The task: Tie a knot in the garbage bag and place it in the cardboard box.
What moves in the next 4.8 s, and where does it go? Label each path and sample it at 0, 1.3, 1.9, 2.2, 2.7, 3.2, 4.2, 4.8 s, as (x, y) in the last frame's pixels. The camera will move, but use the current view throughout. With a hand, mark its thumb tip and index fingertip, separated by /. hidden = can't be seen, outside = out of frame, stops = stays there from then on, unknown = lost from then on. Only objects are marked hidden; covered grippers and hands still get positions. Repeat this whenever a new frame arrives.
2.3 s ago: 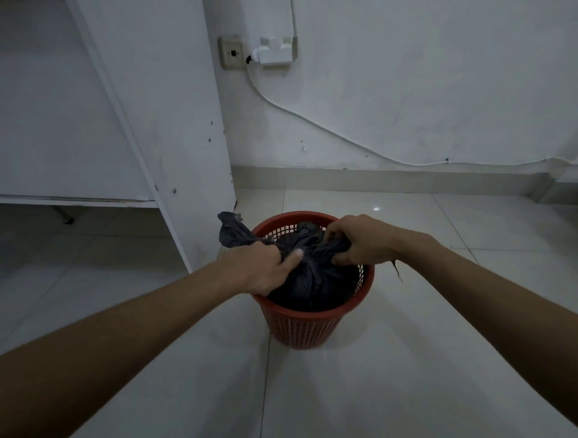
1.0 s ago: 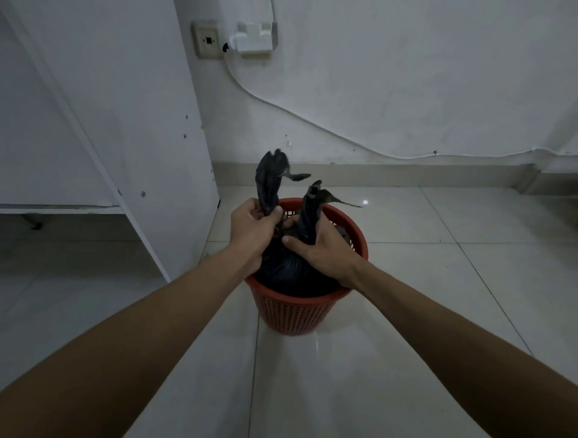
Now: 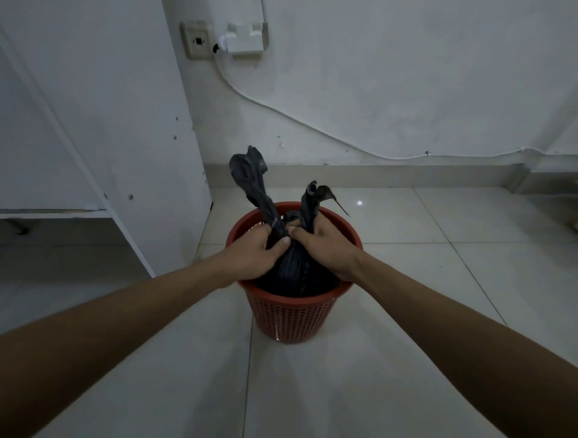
filled black garbage bag: (293, 266) (292, 269) (286, 276) (284, 272) (282, 272) (283, 262) (274, 258) (277, 245)
left hand: (290, 232)/(291, 234) (280, 225)/(277, 231) (274, 221)/(274, 229) (268, 220)/(271, 228) (269, 233)/(269, 212) (270, 225)/(272, 216) (277, 276)/(252, 224) (281, 268)/(245, 211)
right hand: (288, 227)/(283, 228) (291, 209)/(288, 218) (275, 218)/(273, 234) (282, 231)/(277, 237) (284, 229)/(283, 226) (294, 226)/(294, 224) (276, 289)/(281, 221) (282, 243)/(282, 206)

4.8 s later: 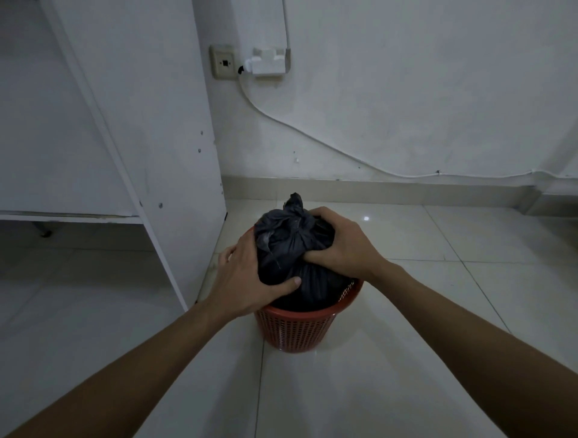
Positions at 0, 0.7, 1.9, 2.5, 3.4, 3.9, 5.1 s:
filled black garbage bag: (296, 256) outside hidden hidden hidden hidden outside
left hand: (300, 278)/(267, 222) (340, 48)/(294, 34) unknown
right hand: (301, 254)/(302, 219) (344, 29)/(376, 5) unknown

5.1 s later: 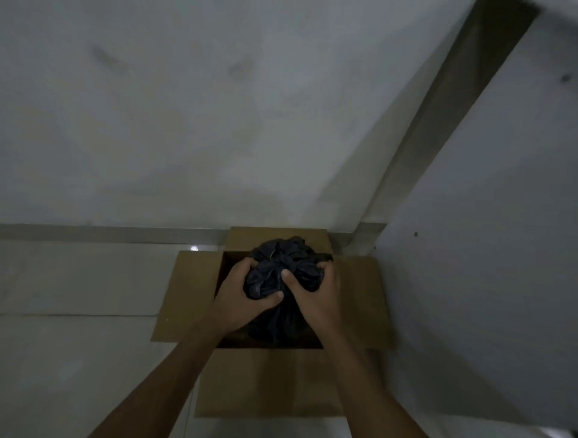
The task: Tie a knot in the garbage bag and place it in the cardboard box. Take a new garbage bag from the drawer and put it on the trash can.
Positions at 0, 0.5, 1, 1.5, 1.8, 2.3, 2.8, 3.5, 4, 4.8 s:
filled black garbage bag: (283, 287) (281, 309) (281, 300) (281, 300) (281, 300) (281, 300) hidden hidden hidden hidden
left hand: (284, 293)/(268, 274) (280, 316)/(260, 284) (275, 318)/(252, 275) outside unknown
right hand: (284, 271)/(308, 268) (275, 312)/(303, 286) (289, 300)/(318, 288) outside/(358, 49) unknown

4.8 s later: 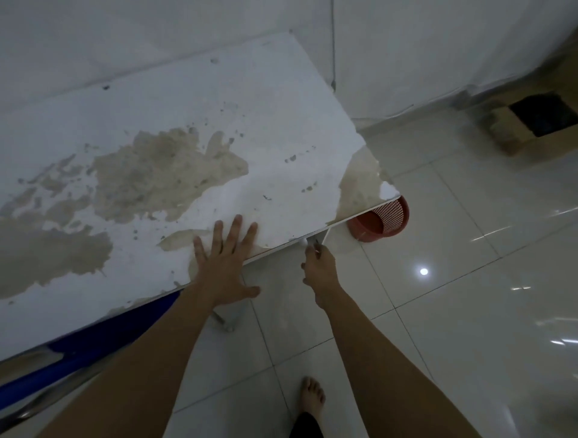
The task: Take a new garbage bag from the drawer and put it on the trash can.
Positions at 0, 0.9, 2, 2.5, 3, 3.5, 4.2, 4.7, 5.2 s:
new black garbage bag: hidden (311, 244) (305, 252) (308, 252) (341, 249) (280, 221) (264, 217) (251, 202) (250, 202)
white desk drawer: (312, 238) (311, 254) (285, 265) (285, 265) (285, 265) (285, 265) (285, 265) (293, 249) (295, 238)
left hand: (264, 293)/(252, 224) (275, 271)/(252, 223) (274, 275)/(252, 221) (273, 276)/(251, 222) (271, 277)/(251, 223) (250, 238)/(248, 220) (240, 236)/(231, 212) (234, 223)/(212, 199) (232, 222)/(207, 213)
right hand: (310, 246)/(304, 249) (315, 268)/(307, 273) (319, 241)/(346, 235) (324, 244)/(330, 246) (352, 255)/(370, 234) (290, 231)/(303, 211) (325, 286)/(327, 280) (314, 272)/(312, 271) (301, 247)/(301, 249)

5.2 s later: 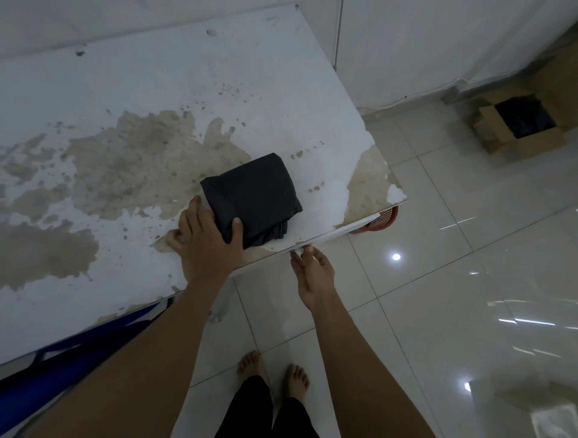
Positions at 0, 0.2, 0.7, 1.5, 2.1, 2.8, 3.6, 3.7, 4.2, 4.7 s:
new black garbage bag: (253, 200) (251, 200) (293, 239) outside outside (475, 155) (379, 195) (374, 197) (382, 203) (387, 198)
white desk drawer: (305, 243) (372, 214) stops
left hand: (235, 221)/(207, 210) (231, 222)/(210, 212) (255, 247)/(243, 255) outside outside (445, 184)/(441, 184) (366, 192)/(362, 192) (363, 193)/(356, 191) (381, 190)/(376, 193) (374, 189)/(376, 192)
right hand: (306, 249)/(303, 249) (312, 254)/(310, 250) (357, 273)/(348, 268) outside outside (513, 126)/(509, 125) (386, 179)/(385, 180) (379, 180)/(378, 181) (385, 185)/(378, 193) (394, 184)/(403, 187)

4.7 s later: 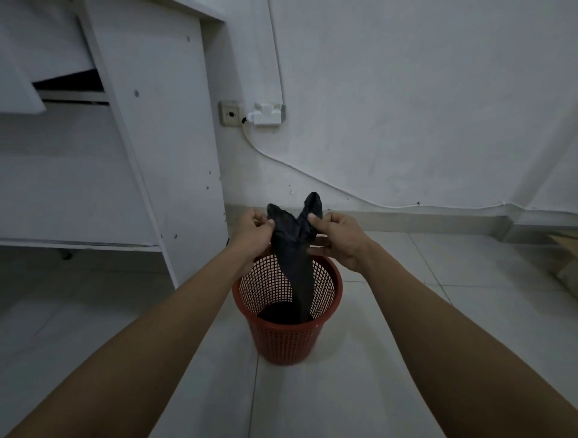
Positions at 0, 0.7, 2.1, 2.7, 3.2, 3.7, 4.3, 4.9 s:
new black garbage bag: (294, 248) (291, 268) (289, 257) (285, 276) (289, 283) (286, 279) (285, 288) (283, 282)
left hand: (270, 221)/(268, 222) (288, 251)/(288, 250) (246, 230)/(224, 238) (248, 257)/(235, 233) (278, 276)/(267, 252) (270, 254)/(265, 240) (267, 265)/(257, 252) (249, 321)/(248, 317)
right hand: (308, 219)/(323, 226) (301, 225)/(318, 229) (338, 235)/(345, 236) (318, 257)/(314, 228) (307, 264)/(315, 246) (303, 250)/(303, 246) (304, 256)/(310, 247) (330, 311)/(327, 301)

